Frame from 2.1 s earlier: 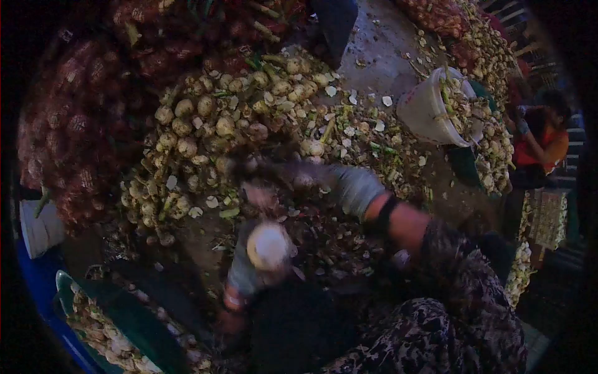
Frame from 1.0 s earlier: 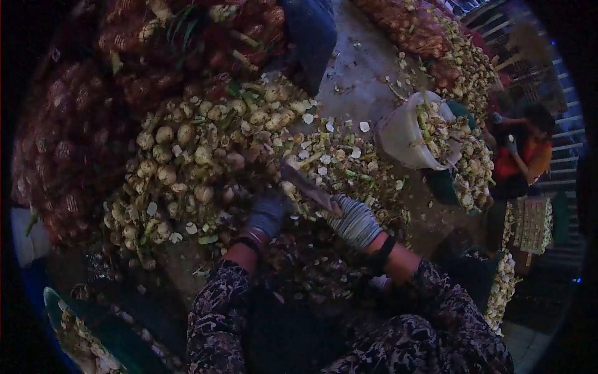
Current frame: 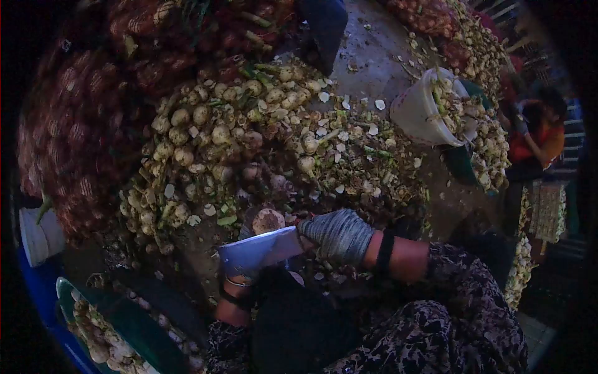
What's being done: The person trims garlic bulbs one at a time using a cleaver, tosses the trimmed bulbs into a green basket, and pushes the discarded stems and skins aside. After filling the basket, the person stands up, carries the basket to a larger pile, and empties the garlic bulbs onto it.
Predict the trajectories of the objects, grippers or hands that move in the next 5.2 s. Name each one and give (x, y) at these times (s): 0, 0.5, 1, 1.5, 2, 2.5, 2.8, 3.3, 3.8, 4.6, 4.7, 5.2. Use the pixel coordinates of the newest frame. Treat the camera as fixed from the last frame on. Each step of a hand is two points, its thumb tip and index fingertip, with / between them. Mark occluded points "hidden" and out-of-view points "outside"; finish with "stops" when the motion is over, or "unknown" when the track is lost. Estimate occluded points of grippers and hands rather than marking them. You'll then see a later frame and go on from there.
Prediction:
steel cleaver: (263, 250) (320, 156) (250, 219) (298, 190) (317, 173) (295, 186) (266, 242) (265, 250) (263, 225) (283, 202) (293, 186) (253, 201)
garlic bulb: (268, 222) (266, 262) (274, 239) (212, 274) hidden hidden hidden hidden hidden hidden hidden hidden
garlic bulb: hidden hidden hidden hidden hidden (266, 204) (268, 220) (265, 228) (261, 245) (266, 239) (264, 235) (272, 232)
left hand: (283, 235)/(284, 216) (281, 261)/(266, 228) (265, 232)/(263, 218) (185, 290)/(186, 267) (285, 186)/(283, 162) (273, 208)/(267, 190) (266, 239)/(273, 226) (280, 247)/(279, 229) (278, 247)/(252, 216) (285, 248)/(262, 221) (281, 245)/(255, 213) (260, 229)/(253, 209)
right hand: (315, 239)/(306, 230) (309, 193)/(304, 180) (281, 237)/(277, 210) (332, 215)/(336, 204) (337, 202)/(344, 194) (324, 207)/(327, 198) (318, 238)/(312, 228) (313, 241)/(301, 230) (309, 230)/(308, 217) (323, 212)/(322, 202) (315, 211)/(316, 197) (279, 237)/(277, 206)

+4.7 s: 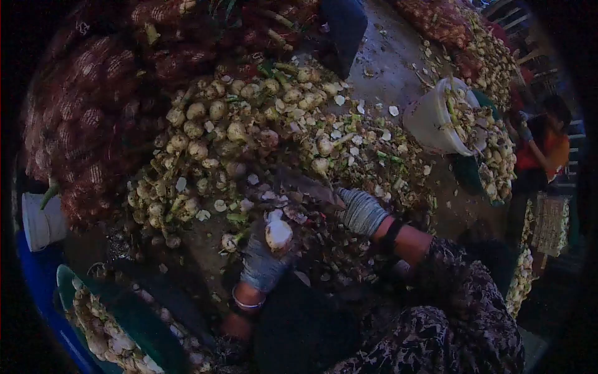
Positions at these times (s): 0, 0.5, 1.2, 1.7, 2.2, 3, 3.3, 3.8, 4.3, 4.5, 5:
steel cleaver: (308, 186) (270, 198) (310, 202) (294, 234) (282, 210) (262, 234) (263, 260) (282, 264) (320, 183) (310, 195) (290, 219)
garlic bulb: hidden hidden hidden hidden (272, 249) (274, 252) (271, 228) (280, 239) hidden hidden hidden
left hand: (294, 244)/(271, 211) (273, 227)/(267, 207) (108, 371)/(78, 332) (246, 239)/(235, 230) (280, 262)/(268, 239) (274, 243)/(271, 225) (284, 246)/(284, 227) (294, 256)/(299, 235) outside/(90, 348) (222, 228)/(215, 203) (261, 217)/(258, 206)
right hand: (329, 211)/(330, 198) (295, 236)/(293, 205) (337, 226)/(333, 208) (329, 247)/(326, 233) (310, 242)/(314, 228) (302, 241)/(300, 228) (315, 248)/(310, 240) (321, 243)/(317, 232) (341, 204)/(344, 192) (336, 214)/(344, 205) (324, 230)/(325, 223)

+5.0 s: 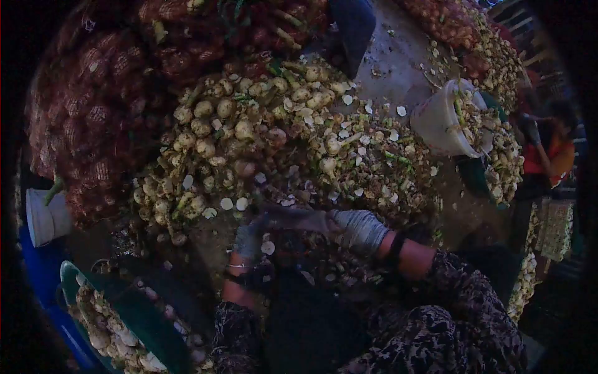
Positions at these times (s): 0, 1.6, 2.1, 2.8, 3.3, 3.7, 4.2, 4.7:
steel cleaver: (297, 219) (286, 252) (321, 187) (316, 190) (313, 177) (274, 237) (277, 256) (289, 194)
garlic bulb: hidden (288, 226) (259, 231) hidden hidden hidden hidden hidden
garlic bulb: (245, 168) (245, 168) (245, 168) (245, 168) (260, 189) (276, 211) (279, 227) (285, 232)
left hand: (268, 216)/(265, 205) (291, 248)/(294, 236) (265, 230)/(264, 216) (118, 357)/(82, 306) (257, 173)/(237, 165) (284, 241)/(279, 216) (296, 250)/(293, 224) (291, 246)/(292, 222)
right hand: (331, 230)/(332, 223) (336, 242)/(331, 231) (353, 209)/(354, 195) (347, 209)/(351, 202) (339, 201)/(347, 191) (327, 233)/(319, 219) (325, 243)/(322, 235) (322, 213)/(318, 197)

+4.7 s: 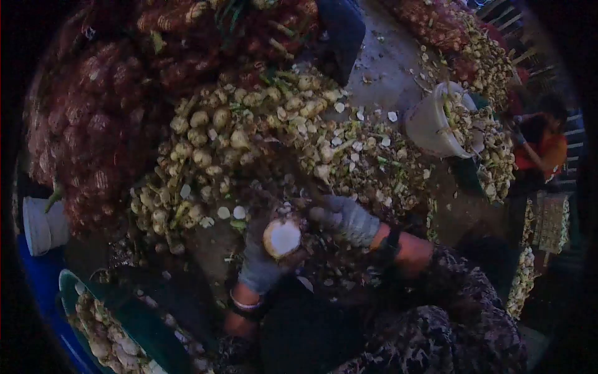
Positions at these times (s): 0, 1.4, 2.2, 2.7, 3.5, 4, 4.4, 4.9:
steel cleaver: (285, 200) (363, 172) (329, 201) (304, 176) (261, 257) (283, 249) (319, 173) (337, 143)
garlic bulb: (322, 172) (322, 172) (297, 216) (278, 215) (269, 231) (278, 233) (197, 232) hidden
left hand: (289, 251)/(289, 228) (324, 192)/(324, 174) (305, 233)/(301, 212) (282, 232)/(273, 211) (265, 238)/(276, 235) (287, 249)/(284, 231) (225, 234)/(221, 215) (256, 223)/(251, 206)
right hand: (318, 217)/(314, 202) (362, 189)/(364, 179) (350, 223)/(347, 211) (299, 213)/(300, 205) (320, 249)/(307, 239) (325, 234)/(322, 228) (352, 189)/(353, 181) (349, 168)/(353, 154)

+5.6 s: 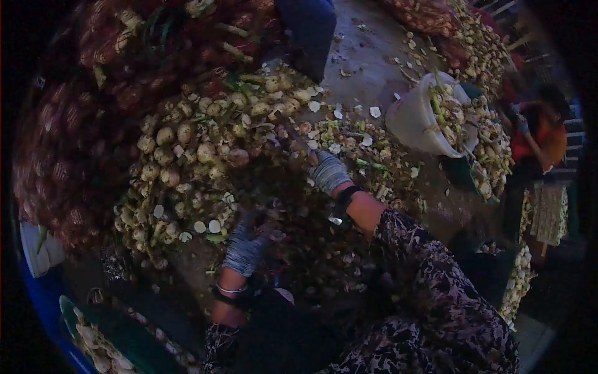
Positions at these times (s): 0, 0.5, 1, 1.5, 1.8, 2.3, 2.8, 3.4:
steel cleaver: (297, 140) (288, 144) (256, 228) (242, 218) (271, 197) (243, 272) (258, 276) (241, 272)
garlic bulb: hidden hidden hidden (264, 245) (247, 229) (254, 237) (262, 242) (253, 236)
left hand: (270, 230)/(263, 207) (262, 213)/(253, 196) (270, 240)/(269, 225) (273, 260)/(268, 237) (248, 259)/(240, 226) (257, 254)/(254, 232) (272, 264)/(269, 239) (263, 268)/(261, 252)
right hand: (305, 166)/(309, 155) (282, 160)/(291, 154) (295, 239)/(294, 221) (260, 247)/(262, 221) (270, 225)/(267, 235) (296, 260)/(293, 251) (304, 250)/(297, 243) (289, 267)/(287, 257)

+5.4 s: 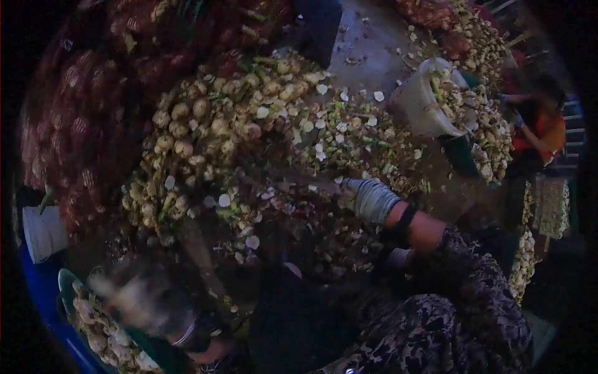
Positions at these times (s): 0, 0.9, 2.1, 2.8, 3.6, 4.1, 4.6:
steel cleaver: (304, 181) (401, 93) (321, 173) (260, 170) (244, 218) (259, 241) (308, 167)
garlic bulb: hidden hidden hidden (274, 213) (249, 197) (262, 213) (82, 291)
left hand: (134, 292)/(124, 262) (320, 186)/(314, 156) (308, 181)/(310, 170) (278, 219)/(270, 197) (262, 224)/(256, 204) (278, 231)/(271, 204) (108, 301)/(105, 266)
right hand: (340, 201)/(342, 191) (392, 149)/(390, 143) (359, 184)/(356, 174) (284, 203)/(289, 182) (292, 213)/(286, 200) (305, 220)/(302, 213) (340, 187)/(340, 172)

